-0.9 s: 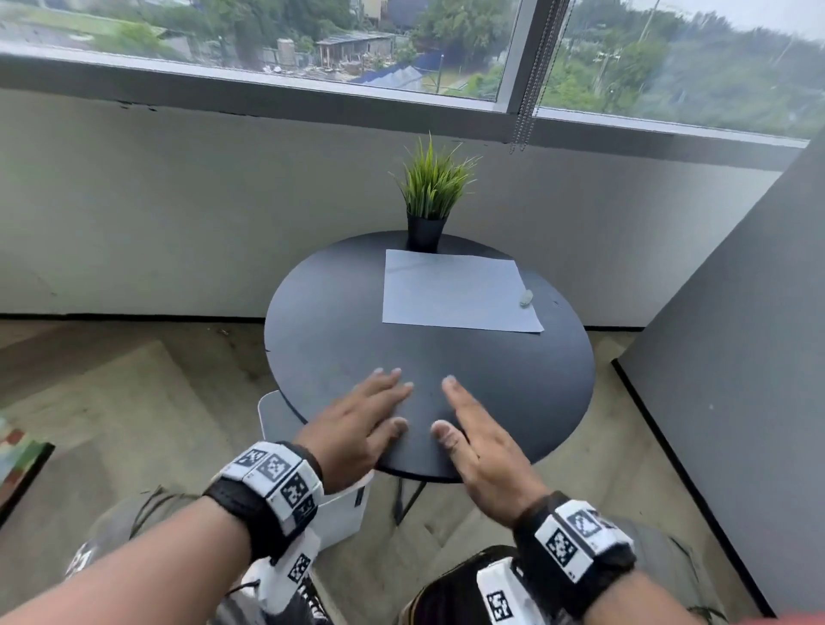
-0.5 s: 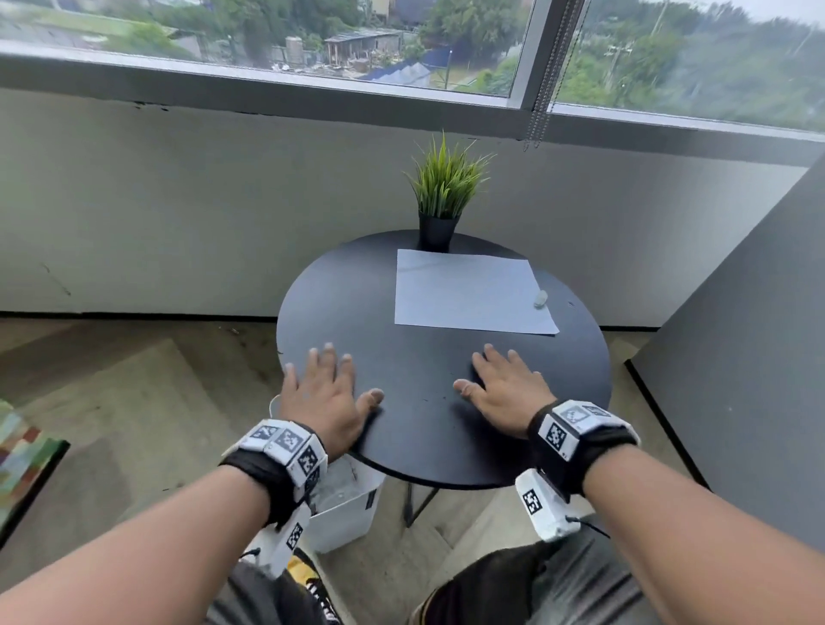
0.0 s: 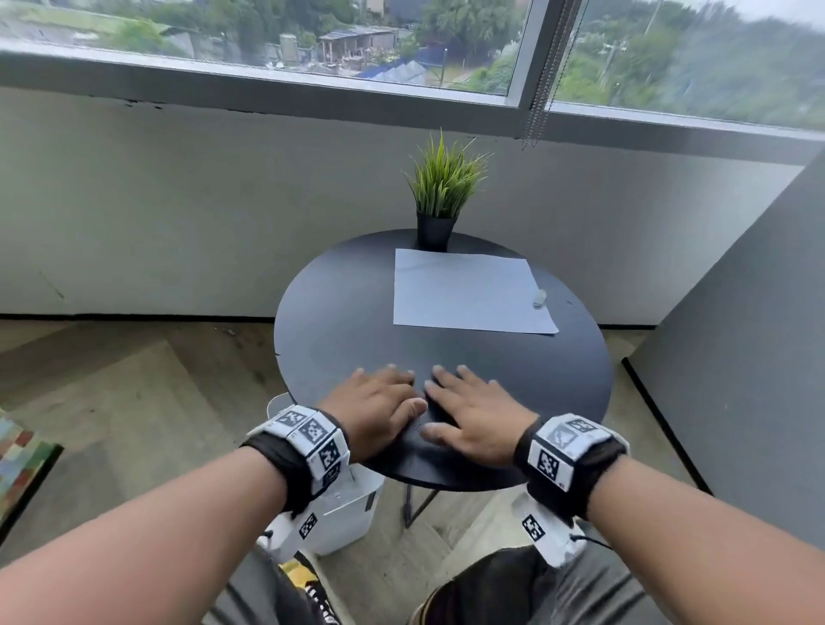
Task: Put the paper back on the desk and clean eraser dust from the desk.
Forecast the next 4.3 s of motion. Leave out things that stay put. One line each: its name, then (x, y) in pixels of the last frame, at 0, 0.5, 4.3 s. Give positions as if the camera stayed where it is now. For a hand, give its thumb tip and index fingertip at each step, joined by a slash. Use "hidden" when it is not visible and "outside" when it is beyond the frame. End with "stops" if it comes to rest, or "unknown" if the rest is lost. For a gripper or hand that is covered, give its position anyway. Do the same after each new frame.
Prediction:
white plastic trash bin: (343, 508) (343, 508) (332, 525)
left hand: (421, 402)/(415, 402) (421, 393)/(421, 402) (294, 493)/(294, 497)
right hand: (427, 428)/(425, 388) (419, 467)/(440, 410) (348, 427)/(345, 392)

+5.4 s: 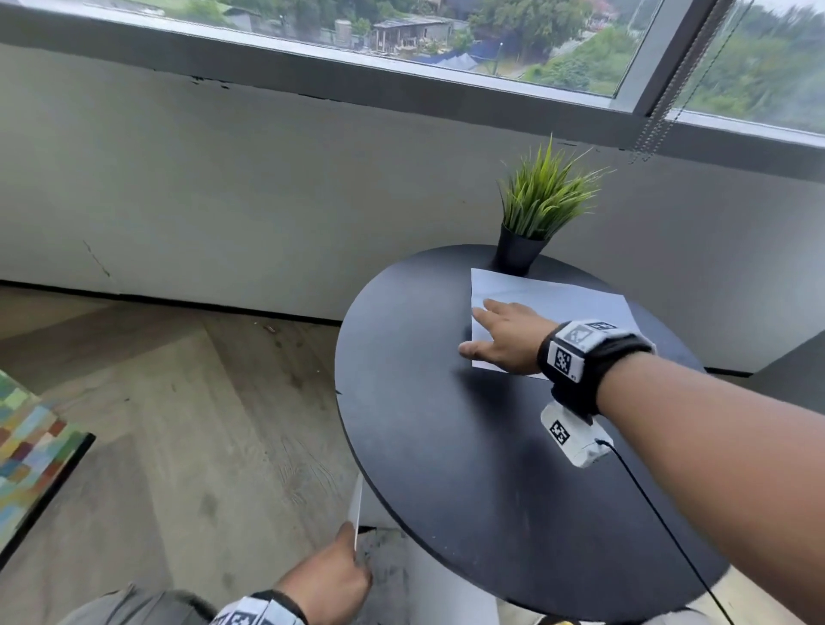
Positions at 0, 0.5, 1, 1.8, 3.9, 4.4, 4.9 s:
white plastic trash bin: (419, 589) (420, 582) (423, 585) (422, 586) (396, 598) (384, 596) (401, 570)
left hand: (364, 557)/(356, 526) (365, 557)/(355, 523) (359, 550)/(354, 519) (356, 564)/(352, 535) (350, 554)/(346, 543) (348, 554)/(344, 542) (349, 540)/(346, 532)
right hand: (459, 347)/(475, 311) (435, 409)/(440, 362) (476, 453)/(462, 412) (491, 326)/(495, 326) (383, 590)/(393, 486) (400, 597)/(433, 497) (477, 568)/(451, 545)

